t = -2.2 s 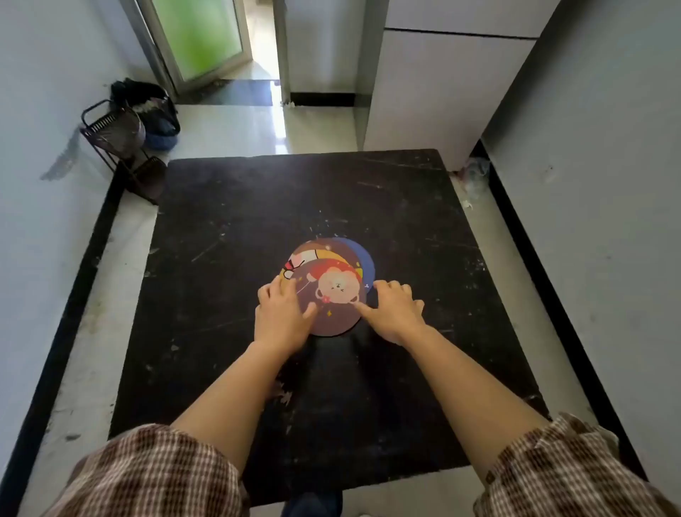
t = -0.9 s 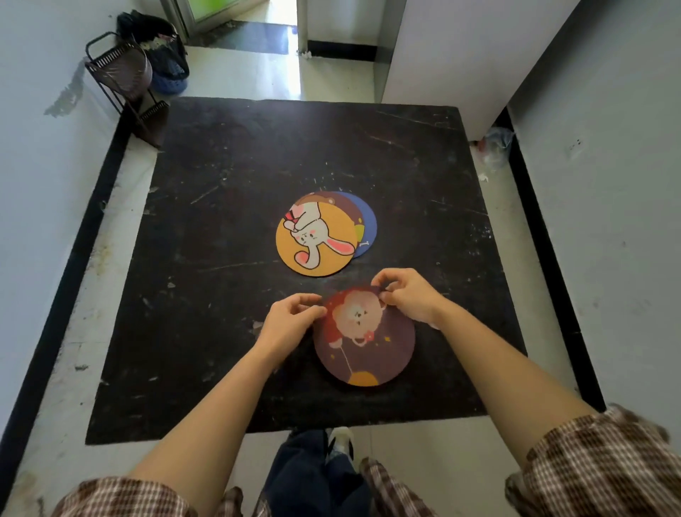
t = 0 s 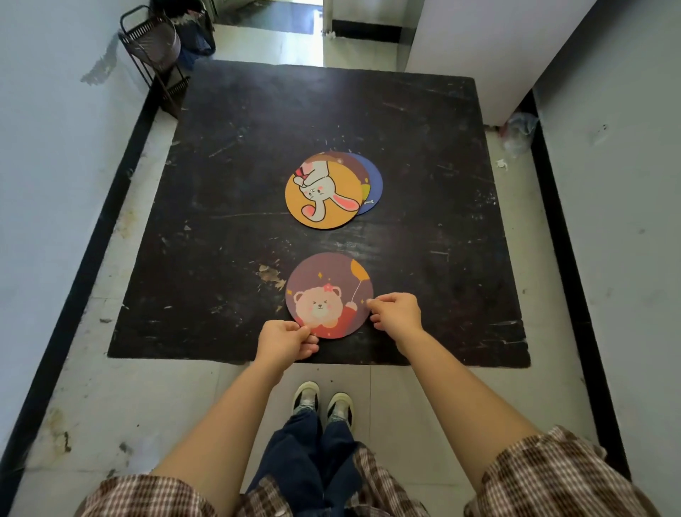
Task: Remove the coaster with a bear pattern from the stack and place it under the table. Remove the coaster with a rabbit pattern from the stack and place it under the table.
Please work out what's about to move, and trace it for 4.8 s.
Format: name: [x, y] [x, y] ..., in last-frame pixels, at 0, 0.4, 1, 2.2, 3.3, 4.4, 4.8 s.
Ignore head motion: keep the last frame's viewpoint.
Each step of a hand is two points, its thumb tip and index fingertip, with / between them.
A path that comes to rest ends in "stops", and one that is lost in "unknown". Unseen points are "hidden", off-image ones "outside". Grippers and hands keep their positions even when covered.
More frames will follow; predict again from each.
purple coaster with pink bear and balloon: [329, 295] [329, 312] [330, 317] stops
left hand: [306, 327]/[312, 335] [294, 337]/[298, 350] [299, 339]/[299, 352] [343, 302]/[337, 296] [532, 259]/[506, 248] [408, 181]/[383, 186] [373, 178]/[353, 181]
right hand: [367, 301]/[370, 305] [364, 326]/[369, 336] [366, 332]/[369, 340] [378, 308]/[389, 314] [563, 259]/[560, 239] [420, 160]/[404, 145] [381, 154]/[361, 143]

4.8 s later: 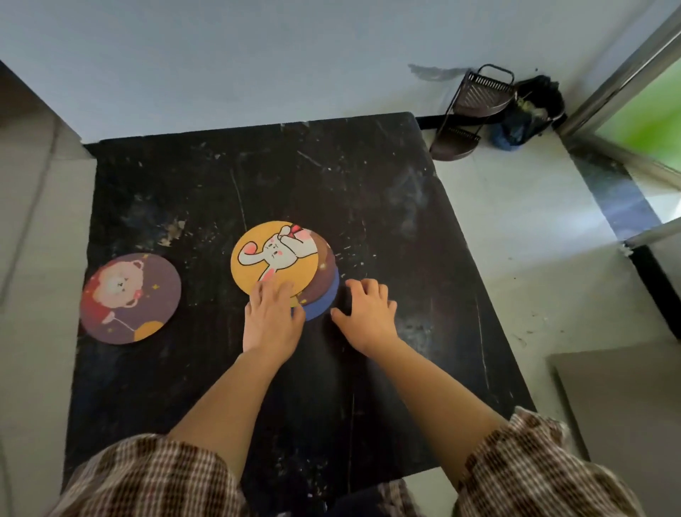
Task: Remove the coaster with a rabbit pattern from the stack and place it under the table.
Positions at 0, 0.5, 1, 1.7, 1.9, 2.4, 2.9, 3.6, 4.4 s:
yellow rabbit coaster: [275, 259] [275, 259] [277, 265] [339, 358] [352, 402] [339, 421] [329, 428] stops
left hand: [296, 303]/[289, 282] [273, 280]/[242, 262] [251, 279]/[230, 257] [308, 377]/[299, 352] [312, 406]/[311, 379] [300, 451]/[287, 420] [282, 452]/[272, 427] [282, 457]/[270, 430] [287, 459]/[269, 421]
right hand: [333, 306]/[348, 281] [308, 275]/[321, 261] [316, 270]/[309, 263] [369, 391]/[371, 372] [392, 395]/[389, 390] [382, 435]/[381, 433] [376, 449]/[387, 471] [373, 447]/[385, 474] [369, 453]/[385, 466]

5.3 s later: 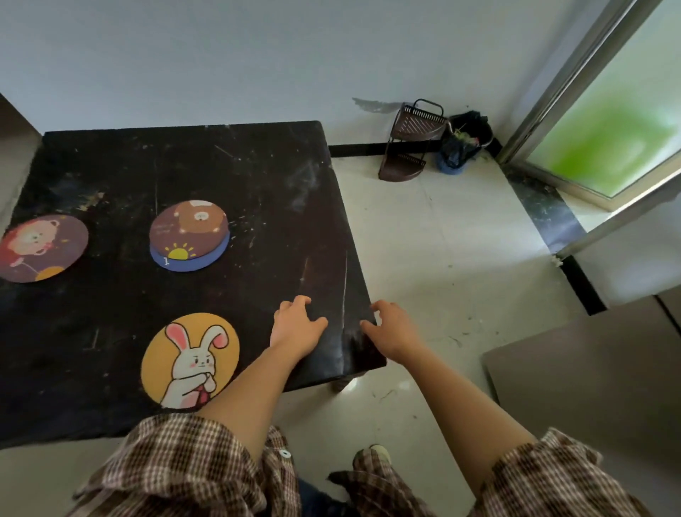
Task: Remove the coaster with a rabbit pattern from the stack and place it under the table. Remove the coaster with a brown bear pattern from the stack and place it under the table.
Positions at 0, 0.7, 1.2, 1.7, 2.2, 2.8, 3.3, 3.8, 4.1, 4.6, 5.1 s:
brown bear coaster with sun: [188, 229] [188, 229] [188, 229] [188, 229] [188, 229] [188, 229] [194, 226] [227, 204] [257, 199] [306, 202] [314, 210]
left hand: [324, 317]/[308, 298] [374, 254]/[352, 244] [337, 212]/[312, 210] [304, 188]/[282, 198] [262, 203]/[242, 217] [215, 225]/[199, 256] [206, 231]/[203, 252] [238, 227]/[235, 240] [274, 213]/[260, 229] [320, 221]/[301, 236] [326, 232]/[318, 242]
right hand: [361, 319]/[370, 308] [403, 255]/[401, 242] [359, 198]/[352, 189] [317, 172]/[306, 167] [265, 183]/[248, 179] [200, 203]/[189, 199] [192, 204]/[185, 199] [237, 179]/[232, 184] [277, 182]/[272, 186] [311, 181]/[311, 181] [325, 191]/[326, 189]

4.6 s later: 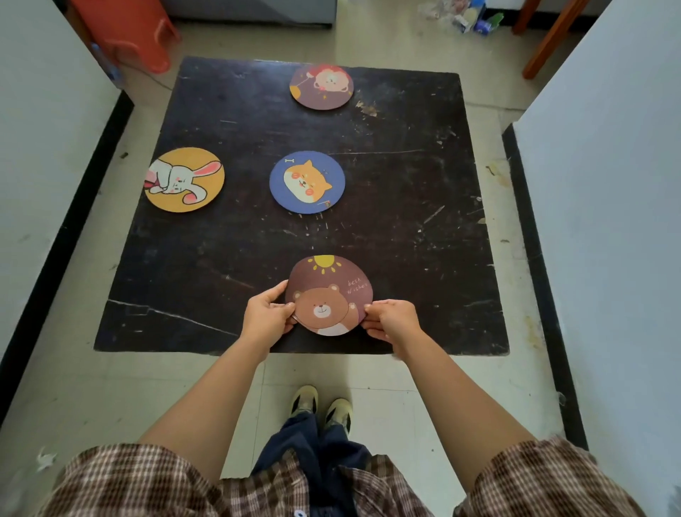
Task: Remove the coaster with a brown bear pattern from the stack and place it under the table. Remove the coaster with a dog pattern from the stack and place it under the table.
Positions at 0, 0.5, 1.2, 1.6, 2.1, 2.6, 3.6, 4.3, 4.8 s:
brown bear coaster with sun: [329, 295] [320, 305] stops
left hand: [292, 305]/[282, 281] [282, 314]/[276, 303] [275, 316]/[269, 307] [277, 317]/[270, 310] [277, 317]/[268, 313] [324, 293]/[315, 282] [506, 277]/[481, 259] [455, 212]/[427, 210] [417, 186]/[391, 190]
right hand: [366, 308]/[365, 309] [352, 327]/[355, 330] [346, 333]/[348, 340] [347, 332]/[347, 342] [349, 333]/[355, 344] [364, 311]/[378, 301] [535, 291]/[536, 266] [486, 214]/[481, 196] [435, 170]/[419, 156]

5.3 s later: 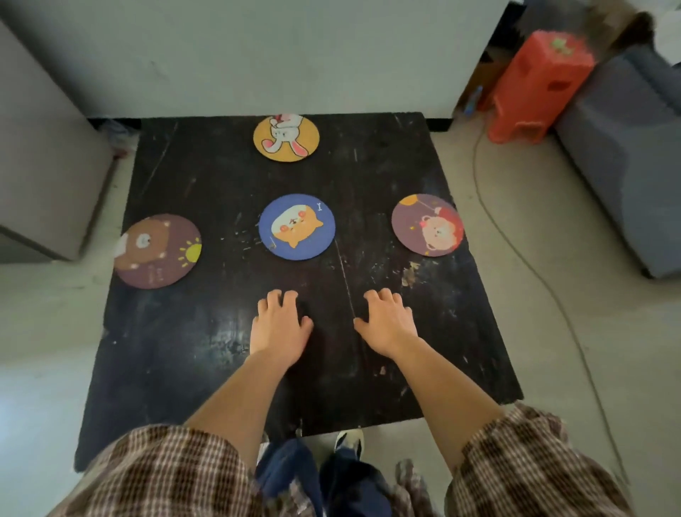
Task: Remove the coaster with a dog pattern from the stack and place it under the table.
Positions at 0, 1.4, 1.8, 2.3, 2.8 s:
blue dog coaster: [297, 226] [301, 229] [303, 238] [317, 304] [325, 373]
left hand: [306, 314]/[292, 292] [271, 211]/[269, 219] [270, 242]/[275, 252] [283, 317]/[285, 322] [291, 397]/[285, 394]
right hand: [356, 316]/[367, 292] [325, 223]/[334, 214] [332, 241]/[344, 252] [354, 311]/[352, 301] [363, 366]/[366, 355]

